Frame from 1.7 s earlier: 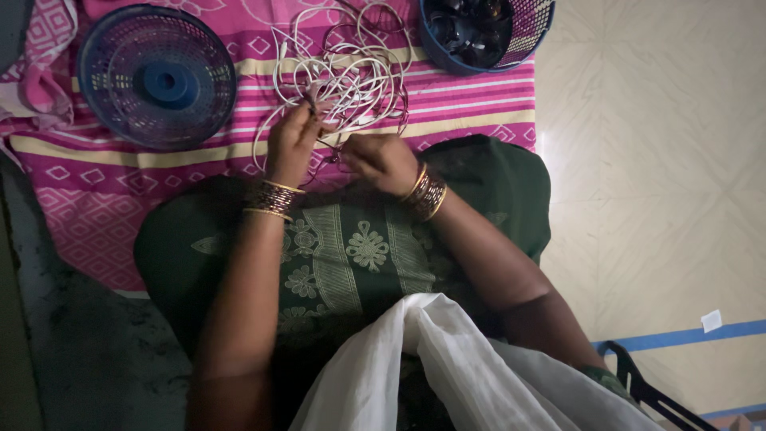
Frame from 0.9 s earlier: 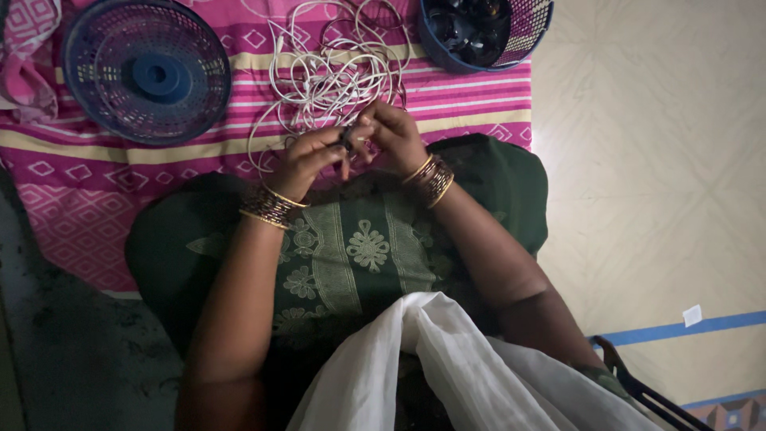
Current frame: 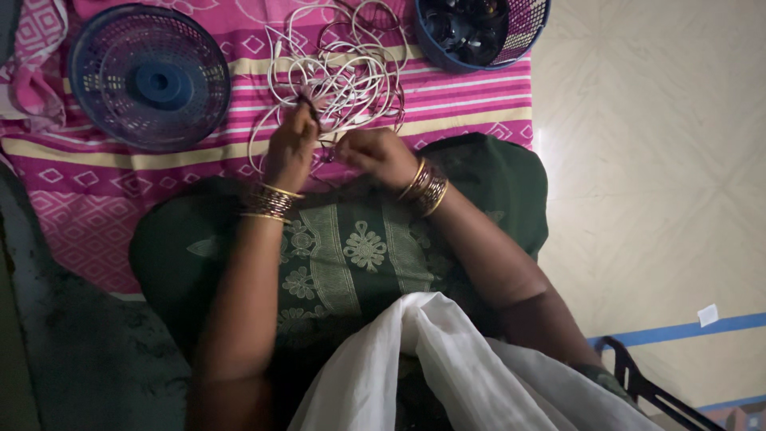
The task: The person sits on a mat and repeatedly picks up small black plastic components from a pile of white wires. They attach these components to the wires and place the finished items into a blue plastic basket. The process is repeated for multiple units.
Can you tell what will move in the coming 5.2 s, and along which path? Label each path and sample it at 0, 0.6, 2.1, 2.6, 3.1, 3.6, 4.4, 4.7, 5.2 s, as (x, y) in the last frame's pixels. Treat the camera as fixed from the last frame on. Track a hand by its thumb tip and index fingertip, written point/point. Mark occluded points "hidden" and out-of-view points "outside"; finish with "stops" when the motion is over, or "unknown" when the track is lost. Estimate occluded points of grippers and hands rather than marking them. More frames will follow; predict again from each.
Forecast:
black cable: (311, 111) (333, 135) (320, 120) (335, 134) (190, 106) (218, 83) (350, 112) (335, 104) (340, 100)
left hand: (305, 120)/(318, 98) (323, 132)/(344, 141) (325, 129)/(330, 125) (330, 131)/(334, 151) (164, 94)/(179, 90) (216, 63)/(211, 37) (343, 110)/(349, 134) (314, 78)/(324, 110) (318, 81)/(335, 101)
right hand: (343, 156)/(338, 154) (361, 124)/(363, 127) (355, 155)/(351, 150) (370, 118)/(374, 115) (370, 131)/(368, 132) (370, 198)/(364, 194) (377, 67)/(378, 52) (368, 80)/(363, 75) (359, 91)/(353, 86)

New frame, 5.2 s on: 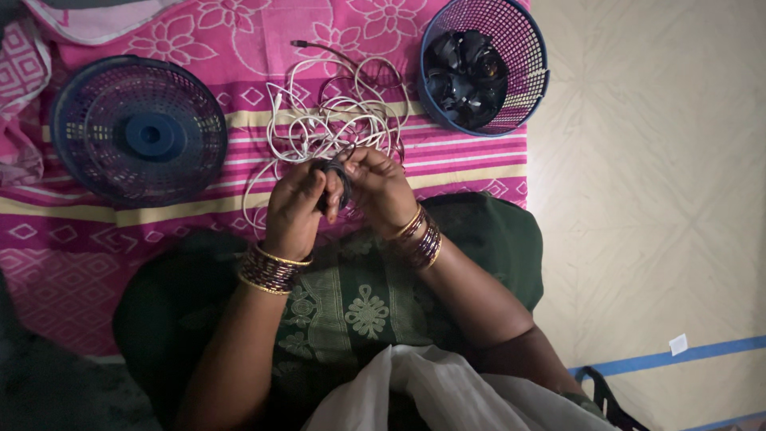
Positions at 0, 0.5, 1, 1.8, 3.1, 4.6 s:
black cable: (335, 181) (334, 180) (320, 177) (299, 174) (331, 182) (333, 179)
left hand: (315, 172)/(331, 185) (317, 171)/(329, 190) (305, 167)/(317, 177) (284, 155)/(293, 174) (334, 162)/(322, 159) (329, 156)/(322, 158)
right hand: (353, 165)/(348, 160) (350, 178)/(337, 181) (329, 211)/(326, 179) (396, 180)/(394, 185) (375, 183)/(353, 168) (363, 168)/(344, 182)

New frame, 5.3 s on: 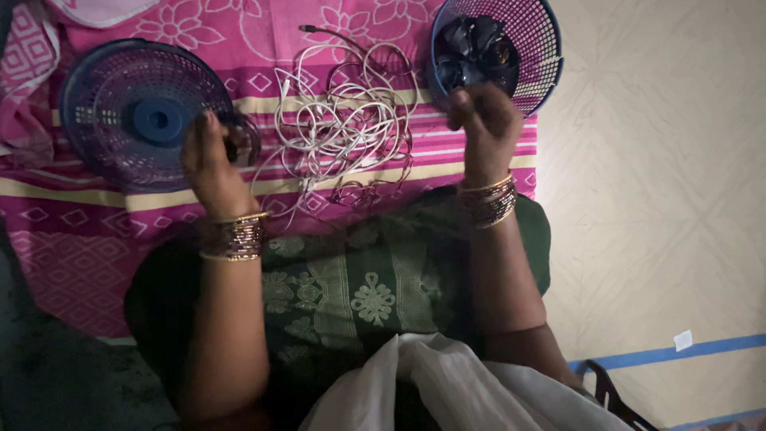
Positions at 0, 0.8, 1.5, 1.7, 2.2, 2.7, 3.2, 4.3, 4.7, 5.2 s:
black cable: (237, 139) (323, 161) (319, 158) (316, 158) (343, 155) (361, 177) (352, 170) (359, 156) (346, 155) (393, 104)
left hand: (207, 115)/(228, 126) (310, 136)/(310, 141) (310, 142)/(311, 143) (309, 141)/(309, 139) (332, 145)/(334, 141) (362, 165)/(348, 159) (347, 153)/(337, 150) (350, 152)/(348, 134) (340, 144)/(337, 136) (328, 138)/(326, 119)
right hand: (452, 102)/(452, 102) (330, 185)/(326, 165) (320, 192)/(333, 165) (330, 177)/(334, 159) (394, 137)/(381, 132) (372, 143)/(373, 135) (356, 153)/(356, 145) (371, 140)/(374, 134) (367, 145)/(369, 135) (434, 101)/(437, 95)

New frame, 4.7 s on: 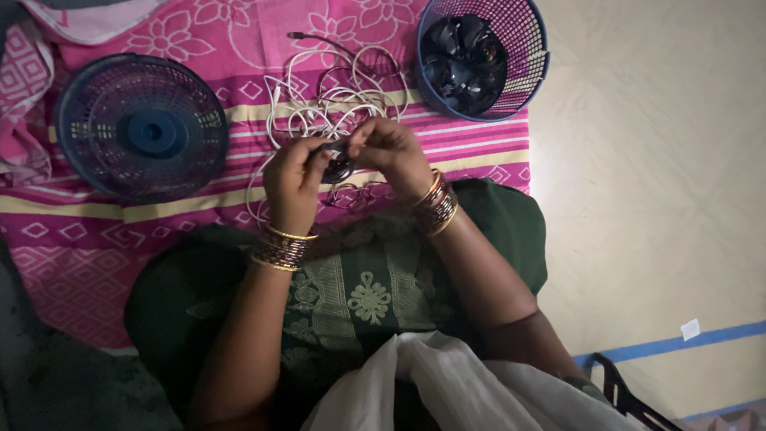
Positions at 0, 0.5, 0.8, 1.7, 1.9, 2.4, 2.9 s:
black cable: (335, 160) (378, 109) (475, 45) (441, 66) (442, 62) (443, 62) hidden
left hand: (328, 150)/(326, 142) (317, 145)/(314, 127) (314, 142)/(316, 131) (324, 136)/(325, 129) (323, 133)/(325, 128) (313, 128)/(315, 125) (302, 128)/(301, 122)
right hand: (356, 150)/(356, 140) (418, 103)/(420, 98) (491, 30)/(502, 30) (439, 52)/(447, 57) (440, 50)/(454, 53) (430, 61)/(435, 57) (395, 62)/(399, 56)

